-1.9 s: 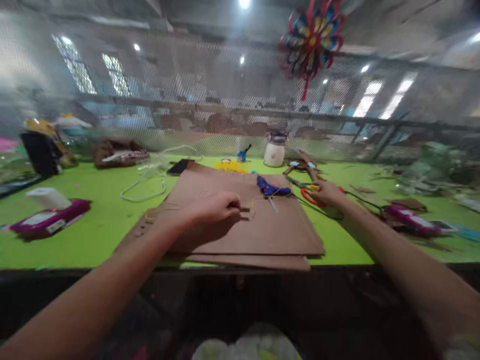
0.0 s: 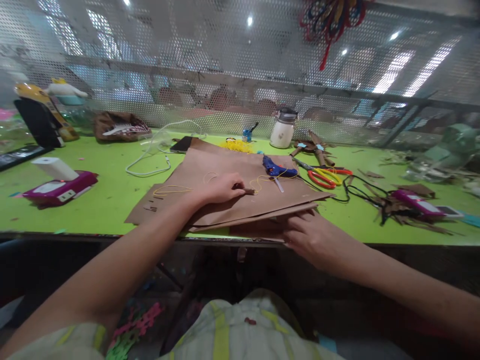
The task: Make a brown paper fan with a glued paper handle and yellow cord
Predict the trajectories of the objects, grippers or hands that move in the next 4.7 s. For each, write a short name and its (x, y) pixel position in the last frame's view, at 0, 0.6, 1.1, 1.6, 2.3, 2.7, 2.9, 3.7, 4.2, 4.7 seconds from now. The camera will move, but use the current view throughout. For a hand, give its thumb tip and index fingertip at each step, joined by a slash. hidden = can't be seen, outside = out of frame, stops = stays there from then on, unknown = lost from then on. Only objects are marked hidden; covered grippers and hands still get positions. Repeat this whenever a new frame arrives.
small brown paper sheet: hidden hidden hidden (268, 231) (266, 233) (281, 260) (297, 265) (320, 116) (239, 190) (247, 208)
folded brown paper handle: (248, 191) (248, 192) (248, 192) (248, 191) (248, 190) (248, 191) (248, 189) (238, 176) (212, 135) (241, 186)
yellow cord: (259, 185) (258, 184) (258, 186) (258, 185) (259, 184) (259, 186) (259, 184) (254, 177) (254, 180) (255, 183)
left hand: (245, 192)/(244, 193) (245, 192)/(244, 193) (245, 192)/(244, 192) (245, 191)/(244, 192) (245, 191)/(244, 192) (245, 191)/(243, 191) (245, 190)/(244, 191) (237, 178)/(236, 181) (212, 141)/(212, 140) (234, 189)/(236, 192)
right hand: (289, 239)/(291, 243) (280, 238)/(282, 240) (296, 238)/(293, 242) (308, 239)/(305, 245) (308, 237)/(303, 248) (348, 279)/(333, 273) (379, 285)/(364, 276) (354, 130)/(352, 122) (260, 213)/(262, 214) (276, 204)/(271, 210)

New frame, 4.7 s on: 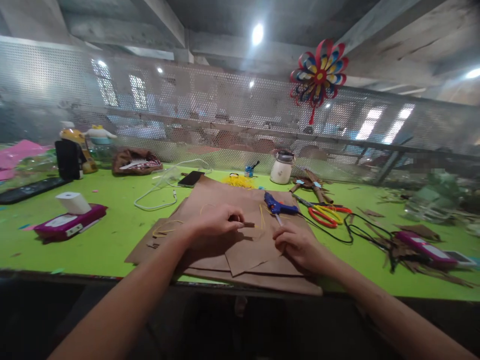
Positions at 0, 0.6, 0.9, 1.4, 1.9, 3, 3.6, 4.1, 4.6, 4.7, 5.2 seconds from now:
small brown paper sheet: (253, 248) (265, 241) (260, 241) (257, 230) (262, 246) (263, 244) (256, 252) (256, 252) (256, 252) (256, 252) (249, 248)
folded brown paper handle: (247, 225) (248, 239) (246, 240) (243, 242) (243, 228) (243, 234) (241, 238) (237, 246) (236, 250) (236, 251) (231, 252)
yellow cord: (261, 222) (269, 236) (269, 237) (256, 242) (266, 231) (260, 232) (256, 234) (252, 220) (276, 255) (277, 256) (245, 253)
left hand: (241, 227)/(243, 231) (243, 239)/(242, 241) (244, 239)/(242, 242) (240, 241)/(241, 244) (238, 230)/(240, 231) (238, 234)/(240, 236) (238, 238)/(239, 239) (234, 248)/(238, 248) (234, 249)/(238, 252) (234, 249)/(237, 252) (229, 253)/(229, 254)
right hand: (282, 245)/(278, 252) (292, 261)/(292, 269) (287, 258)/(287, 263) (263, 252)/(260, 259) (276, 267)/(269, 269) (286, 246)/(294, 255) (282, 240)/(283, 247) (249, 249)/(247, 255) (324, 251)/(320, 248) (326, 251)/(317, 244) (252, 275)/(254, 281)

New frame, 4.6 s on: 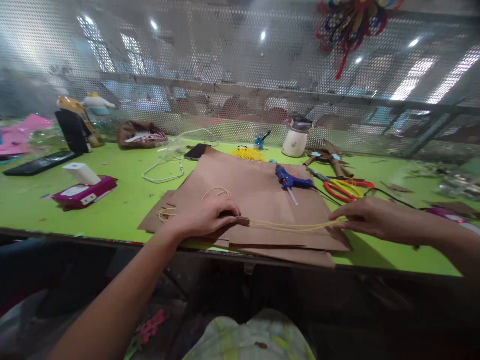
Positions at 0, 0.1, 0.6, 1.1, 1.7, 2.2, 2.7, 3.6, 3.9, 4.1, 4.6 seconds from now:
small brown paper sheet: (263, 224) (263, 224) (256, 220) (271, 208) (266, 204) (267, 215) stops
blue hot glue gun: (289, 180) (289, 180) (289, 180) (289, 180) (289, 180) (289, 180) (289, 182) (288, 186) (281, 191) stops
folded brown paper handle: (242, 221) (242, 222) (237, 223) (244, 217) (249, 201) (255, 201) (249, 206) stops
yellow cord: (285, 227) (286, 229) (252, 224) (258, 222) (264, 205) (271, 206) (284, 217) stops
left hand: (241, 220)/(244, 223) (241, 221)/(243, 223) (235, 224)/(236, 224) (242, 219)/(242, 219) (248, 200)/(244, 207) (254, 203)/(248, 208) (246, 206)/(248, 207) (248, 207)/(247, 209) stops
right hand: (339, 224)/(334, 222) (340, 225)/(330, 218) (259, 245)/(261, 250) (264, 240)/(267, 242) (268, 228)/(267, 232) (283, 205)/(278, 206) unknown

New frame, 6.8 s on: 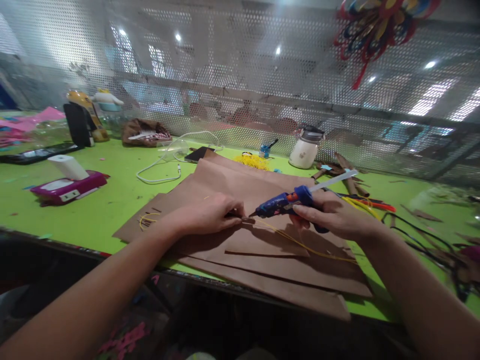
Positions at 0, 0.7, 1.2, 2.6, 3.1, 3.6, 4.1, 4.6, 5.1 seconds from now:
blue hot glue gun: (287, 203) (301, 199) (293, 200) (293, 199) (293, 203) stops
left hand: (247, 222)/(244, 223) (246, 214)/(246, 218) (247, 211)/(246, 216) (247, 225)/(249, 224) stops
right hand: (293, 213)/(297, 228) (312, 207)/(314, 225) (301, 208)/(304, 224) (302, 210)/(304, 222) (301, 213)/(305, 224) (300, 217)/(298, 222) (302, 215)/(305, 223) (299, 218)/(298, 223) (299, 218)/(301, 226)

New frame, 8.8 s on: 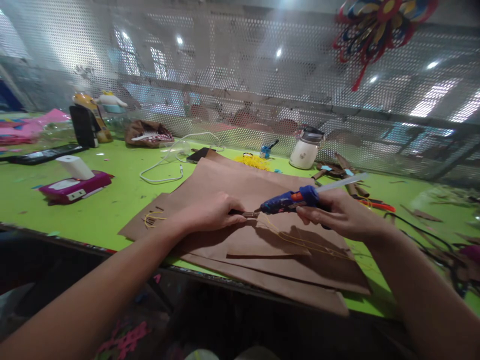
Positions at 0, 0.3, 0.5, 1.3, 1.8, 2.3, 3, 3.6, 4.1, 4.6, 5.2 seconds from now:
small brown paper sheet: (268, 240) (268, 240) (268, 240) (268, 240) (268, 240) (268, 240) (268, 240) (265, 221) (262, 217) stops
blue hot glue gun: (292, 201) (291, 204) (291, 203) (313, 182) (299, 187) (298, 186) (305, 192) stops
folded brown paper handle: (251, 214) (250, 215) (250, 214) (248, 215) (248, 211) (249, 210) (249, 212) (245, 218) (239, 230) (235, 232) (231, 234)
yellow cord: (289, 238) (289, 238) (289, 237) (287, 238) (288, 237) (290, 234) (285, 235) (259, 225) (252, 237) (250, 237) (151, 220)
left hand: (249, 220)/(245, 224) (249, 221)/(246, 224) (248, 220)/(246, 223) (248, 220)/(246, 220) (246, 218)/(244, 219) (246, 216)/(243, 219) (247, 219)/(245, 221) (242, 223)/(237, 229) (235, 229)/(230, 238) (229, 234)/(226, 240) (228, 235)/(227, 240)
right hand: (301, 214)/(305, 221) (298, 216)/(301, 224) (299, 215)/(302, 224) (311, 191)/(310, 185) (308, 195)/(298, 185) (305, 193)/(299, 187) (276, 217)/(269, 212) (266, 243)/(270, 251) (265, 246)/(267, 255) (264, 245)/(268, 255) (262, 237)/(269, 249)

